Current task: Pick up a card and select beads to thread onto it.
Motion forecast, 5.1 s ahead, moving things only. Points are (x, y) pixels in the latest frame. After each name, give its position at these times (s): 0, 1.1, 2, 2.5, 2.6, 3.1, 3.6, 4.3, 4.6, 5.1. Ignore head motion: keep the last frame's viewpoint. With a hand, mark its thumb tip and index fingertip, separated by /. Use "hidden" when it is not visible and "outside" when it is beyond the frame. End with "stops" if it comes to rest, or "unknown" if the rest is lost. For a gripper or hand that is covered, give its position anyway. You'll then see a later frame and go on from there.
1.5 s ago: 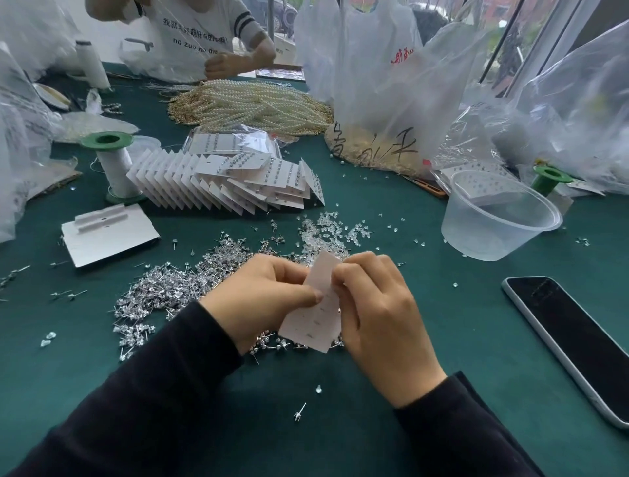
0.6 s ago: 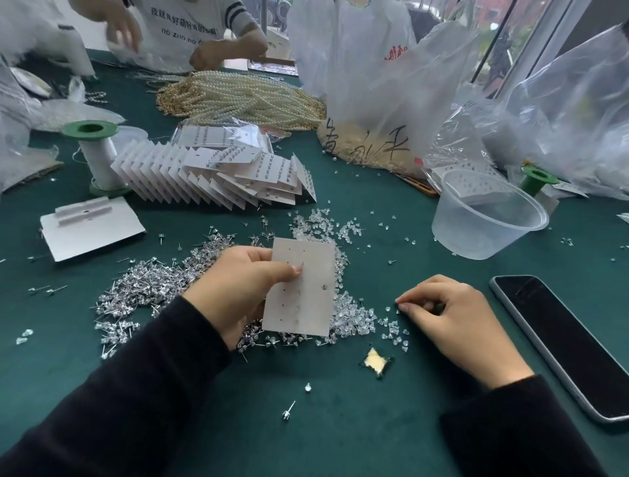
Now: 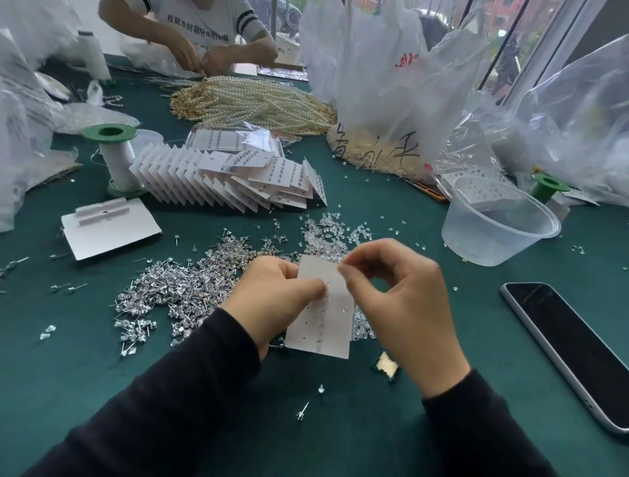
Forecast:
white earring display card: (322, 308) (315, 316) (371, 279) (384, 281) (383, 283) (375, 287) (375, 287) (371, 294) (369, 295) (327, 307)
left hand: (321, 287)/(324, 300) (316, 287)/(323, 301) (301, 274)/(290, 255) (299, 248)/(301, 254) (304, 253)/(308, 257) (309, 262)/(303, 269) (297, 267)/(292, 270) (333, 254)/(337, 255) (332, 254)/(335, 256) (335, 261)/(344, 275)
right hand: (339, 271)/(339, 269) (326, 293)/(325, 296) (368, 260)/(370, 260) (378, 275)/(352, 257) (379, 278)/(355, 261) (373, 283)/(341, 265) (374, 288)/(346, 267) (377, 291)/(336, 264) (368, 292)/(334, 267) (332, 280)/(327, 270)

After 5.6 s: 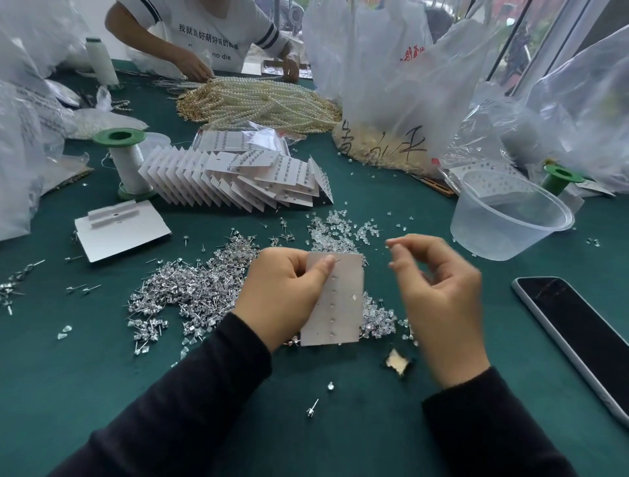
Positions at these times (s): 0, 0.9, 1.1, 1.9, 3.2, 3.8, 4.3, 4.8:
white earring display card: (333, 299) (323, 301) (330, 308) (338, 321) (336, 330) (354, 318) (386, 291) (306, 253)
left hand: (333, 255)/(322, 286) (320, 256)/(316, 282) (327, 263)/(321, 289) (345, 273)/(341, 298) (343, 268)/(318, 301) (348, 241)/(363, 298) (172, 333)/(169, 287) (173, 263)/(172, 268)
right hand: (390, 246)/(385, 246) (403, 289)/(405, 293) (400, 275)/(404, 275) (351, 283)/(350, 278) (354, 284)/(352, 289) (360, 277)/(357, 282) (373, 274)/(341, 260) (284, 261)/(250, 264)

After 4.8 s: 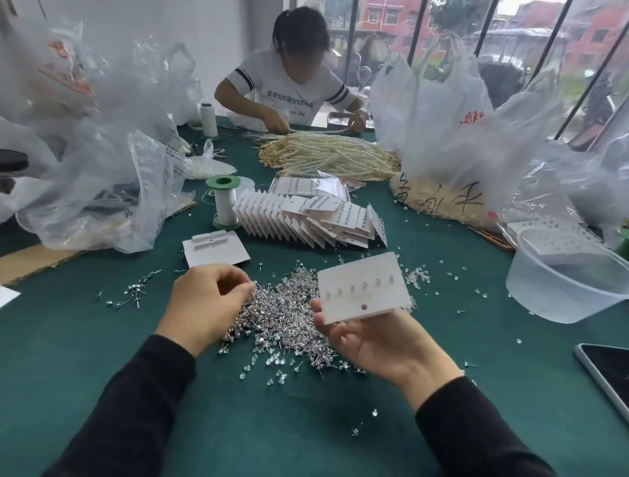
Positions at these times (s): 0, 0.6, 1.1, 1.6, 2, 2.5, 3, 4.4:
white earring display card: (363, 288) (358, 297) (349, 297) (329, 323) (309, 344) (301, 328) (296, 330) (299, 340)
left hand: (254, 283)/(254, 287) (317, 295)/(319, 291) (316, 298)/(320, 297) (313, 285)/(320, 306) (309, 311)/(314, 312) (293, 298)/(294, 304) (293, 293)/(291, 305) (296, 294)/(297, 310)
right hand: (344, 293)/(314, 292) (338, 296)/(315, 291) (330, 306)/(315, 297) (322, 306)/(313, 303) (403, 292)/(397, 283) (454, 363)/(446, 366) (465, 365)/(456, 366) (438, 357)/(438, 362)

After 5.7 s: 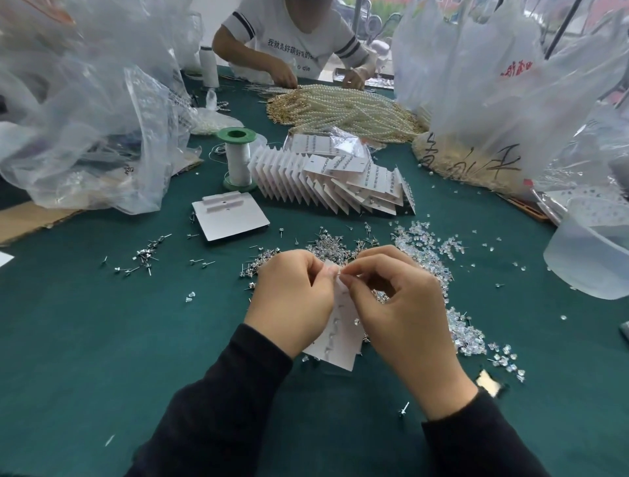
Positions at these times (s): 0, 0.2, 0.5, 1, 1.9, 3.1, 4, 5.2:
white earring display card: (337, 320) (337, 320) (338, 321) (341, 320) (372, 280) (402, 286) (329, 243) (350, 262)
left hand: (330, 258)/(325, 284) (333, 259)/(331, 284) (334, 260)/(331, 285) (341, 262)/(340, 286) (281, 223)/(282, 220) (408, 254)/(405, 236) (317, 225)/(323, 230) (350, 229)/(351, 251)
right hand: (345, 277)/(338, 274) (345, 277)/(338, 275) (346, 278)/(339, 278) (348, 276)/(345, 278) (384, 248)/(385, 248) (390, 250)/(389, 242) (309, 356)/(303, 359) (358, 241)/(353, 242)

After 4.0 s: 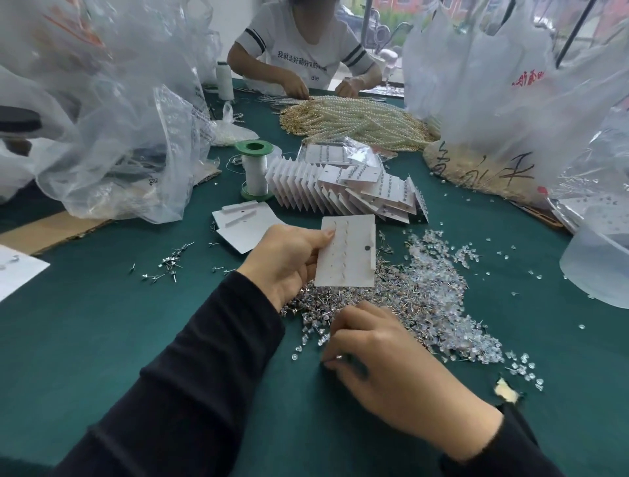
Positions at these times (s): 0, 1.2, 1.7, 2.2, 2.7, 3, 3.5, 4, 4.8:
white earring display card: (346, 252) (367, 271) (365, 276) (368, 272) (365, 274) (365, 274) (396, 257) (390, 260) (381, 268)
left hand: (335, 234)/(340, 239) (366, 239)/(368, 260) (363, 243)/(369, 260) (368, 242)/(363, 273) (367, 244)/(354, 271) (376, 237)/(357, 269) (281, 246)/(285, 249) (290, 248)/(299, 253) (383, 249)/(384, 247)
right hand: (329, 362)/(322, 365) (375, 250)/(370, 251) (373, 255)/(366, 254) (375, 255)/(376, 256) (373, 257)/(373, 260) (374, 256)/(373, 255) (407, 239)/(408, 239) (397, 240)/(398, 239) (388, 252)/(366, 242)

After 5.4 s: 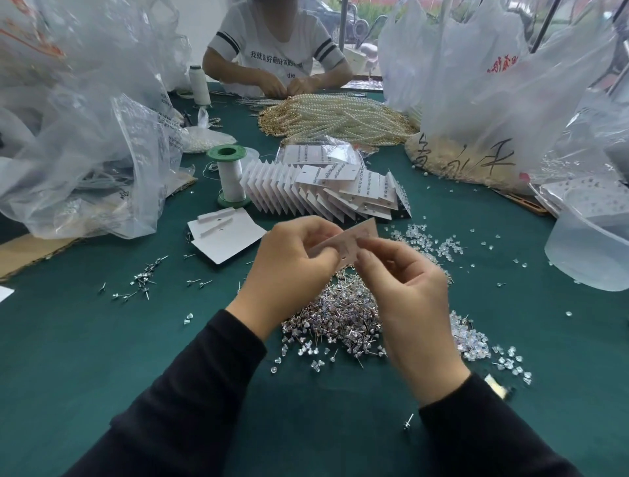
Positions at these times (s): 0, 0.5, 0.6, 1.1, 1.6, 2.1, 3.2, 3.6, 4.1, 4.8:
white earring display card: (344, 246) (302, 243) (306, 247) (310, 250) (310, 252) (332, 267) (339, 277) (339, 279) (339, 276) (336, 274)
left hand: (334, 247)/(350, 239) (289, 232)/(292, 227) (290, 233)/(293, 228) (297, 239)/(300, 236) (298, 240)/(303, 238) (323, 253)/(328, 254) (340, 261)/(347, 266) (340, 259)/(351, 263) (339, 258)/(350, 262) (336, 257)/(346, 260)
right hand: (355, 252)/(354, 241) (308, 340)/(301, 340) (305, 339)/(300, 340) (302, 353)/(299, 351) (299, 334)/(296, 340) (345, 273)/(343, 270) (349, 268)/(350, 276) (348, 264)/(346, 269) (351, 260)/(347, 264) (347, 259)/(346, 263)

